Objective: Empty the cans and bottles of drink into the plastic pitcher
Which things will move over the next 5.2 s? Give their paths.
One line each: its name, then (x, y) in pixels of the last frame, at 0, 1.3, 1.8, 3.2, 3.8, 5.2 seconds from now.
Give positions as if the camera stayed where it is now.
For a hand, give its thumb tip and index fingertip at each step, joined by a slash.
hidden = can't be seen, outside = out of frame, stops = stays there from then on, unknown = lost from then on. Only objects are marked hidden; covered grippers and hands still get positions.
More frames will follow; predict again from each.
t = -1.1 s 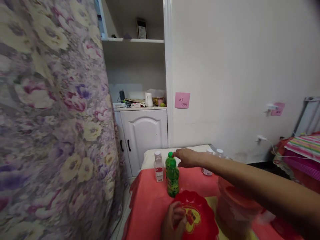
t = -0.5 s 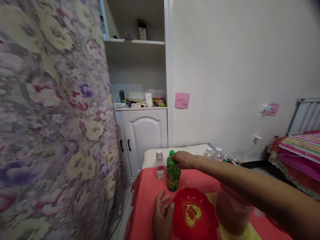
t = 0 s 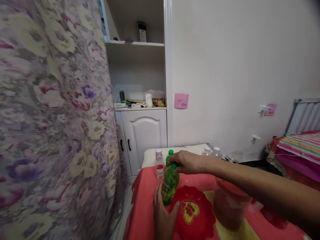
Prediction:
green plastic bottle: (170, 187) (187, 202) (187, 207) (191, 208) (188, 202) (188, 201)
green bottle cap: (174, 165) (190, 179) (192, 181) (200, 182) outside (258, 228)
left hand: (173, 199)/(162, 184) (193, 219)/(183, 189) (195, 221)/(184, 190) (199, 220)/(187, 191) (197, 213)/(184, 190) (197, 215)/(185, 193)
right hand: (177, 172)/(171, 168) (188, 187)/(190, 182) (194, 193)/(183, 179) (206, 188)/(197, 191) outside (263, 222)/(258, 214)

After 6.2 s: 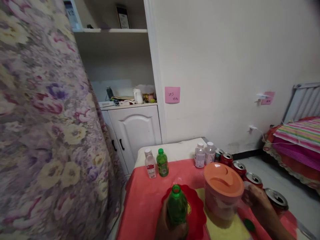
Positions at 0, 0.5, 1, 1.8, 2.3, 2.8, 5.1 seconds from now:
plastic pitcher with orange lid: (222, 193) (221, 195) (219, 197) (211, 220) (210, 214) (205, 220) (204, 221)
left hand: (184, 223)/(174, 195) (183, 221)/(175, 196) (183, 225)/(173, 196) (186, 231)/(176, 197) stops

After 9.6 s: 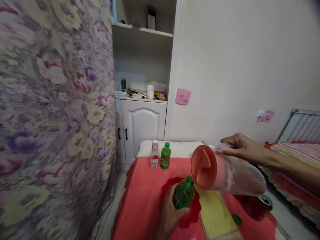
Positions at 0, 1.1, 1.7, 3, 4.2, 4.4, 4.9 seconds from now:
green bottle cap: (237, 219) (237, 219) (237, 219) (237, 219) (237, 219) (237, 216) (245, 223)
plastic pitcher with orange lid: (227, 173) (226, 174) (225, 175) (216, 181) (216, 185) stops
left hand: (185, 212)/(182, 184) (186, 212)/(183, 184) (185, 211)/(182, 183) (184, 200)/(176, 181) (186, 197)/(177, 180) (185, 197)/(176, 180) (185, 200)/(176, 182)
right hand: (217, 153)/(232, 155) (216, 153)/(232, 154) (216, 152)/(233, 155) (239, 175)/(241, 186) (247, 211)/(241, 202) (242, 221)/(236, 208) (244, 225)/(241, 219)

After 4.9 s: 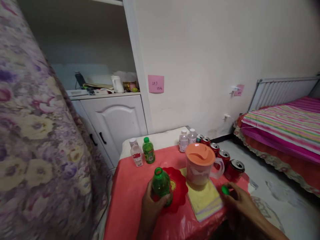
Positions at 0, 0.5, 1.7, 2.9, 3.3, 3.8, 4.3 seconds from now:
green bottle cap: (225, 191) (177, 180) (163, 176) (161, 175) (161, 175) (161, 172) (161, 170)
left hand: (168, 194)/(159, 178) (170, 198)/(161, 177) (169, 201)/(161, 178) (166, 201)/(160, 177) (166, 201)/(160, 178) (165, 197)/(158, 177) (164, 194)/(157, 176)
right hand: (223, 194)/(221, 189) (180, 188)/(174, 179) (168, 175)/(155, 185) (165, 172)/(161, 187) (166, 171)/(159, 186) (163, 173)/(158, 180) (156, 182)/(160, 170)

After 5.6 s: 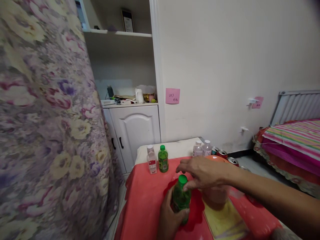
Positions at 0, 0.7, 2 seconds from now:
green plastic bottle: (182, 198) (180, 198) (179, 191)
green bottle cap: (183, 179) (181, 178) (180, 171)
left hand: (187, 212)/(180, 184) (184, 211)/(178, 186) (182, 203)/(171, 181)
right hand: (184, 192)/(179, 177) (183, 185)/(178, 180) (181, 178)/(176, 174)

